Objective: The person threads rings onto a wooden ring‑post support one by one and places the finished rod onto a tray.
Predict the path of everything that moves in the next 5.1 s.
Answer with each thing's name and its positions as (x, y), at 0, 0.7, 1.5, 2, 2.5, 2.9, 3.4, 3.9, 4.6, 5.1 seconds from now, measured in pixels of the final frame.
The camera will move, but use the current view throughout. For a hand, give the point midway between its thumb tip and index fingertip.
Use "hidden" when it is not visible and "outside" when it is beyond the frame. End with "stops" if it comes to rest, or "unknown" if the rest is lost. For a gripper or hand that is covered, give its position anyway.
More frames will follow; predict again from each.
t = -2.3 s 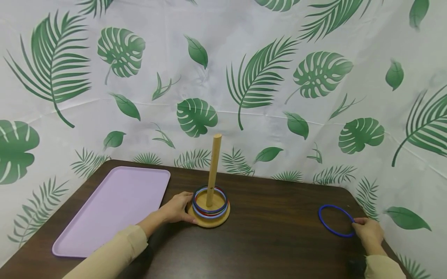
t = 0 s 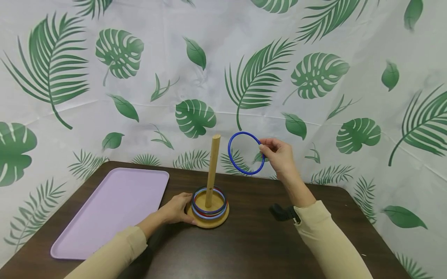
bright blue plastic ring: (247, 153) (225, 150) (216, 179) (212, 191) (211, 196) (210, 198) stops
right hand: (261, 144) (240, 139) (230, 168) (226, 179) (224, 183) (223, 184) (223, 186) (222, 187) (222, 186) (225, 181)

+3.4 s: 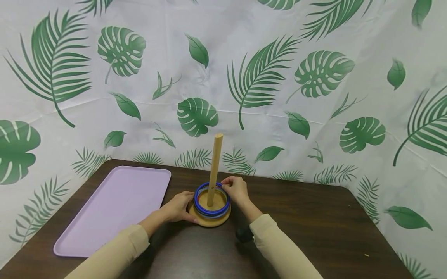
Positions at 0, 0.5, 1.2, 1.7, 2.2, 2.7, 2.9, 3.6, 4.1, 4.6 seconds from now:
left hand: (200, 207) (199, 207) (199, 207) (199, 207) (189, 202) (160, 190) (143, 186) (101, 194) (97, 197) (89, 200)
right hand: (225, 185) (224, 186) (224, 185) (227, 180) (221, 178) (214, 180) (213, 180) (212, 181) (216, 179) (218, 177)

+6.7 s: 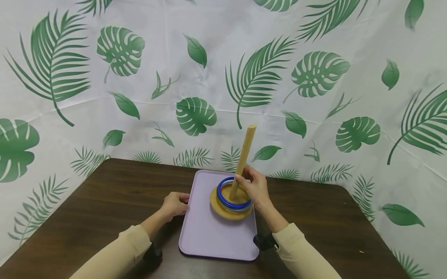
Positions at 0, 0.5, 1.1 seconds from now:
left hand: (192, 204) (199, 203) (201, 202)

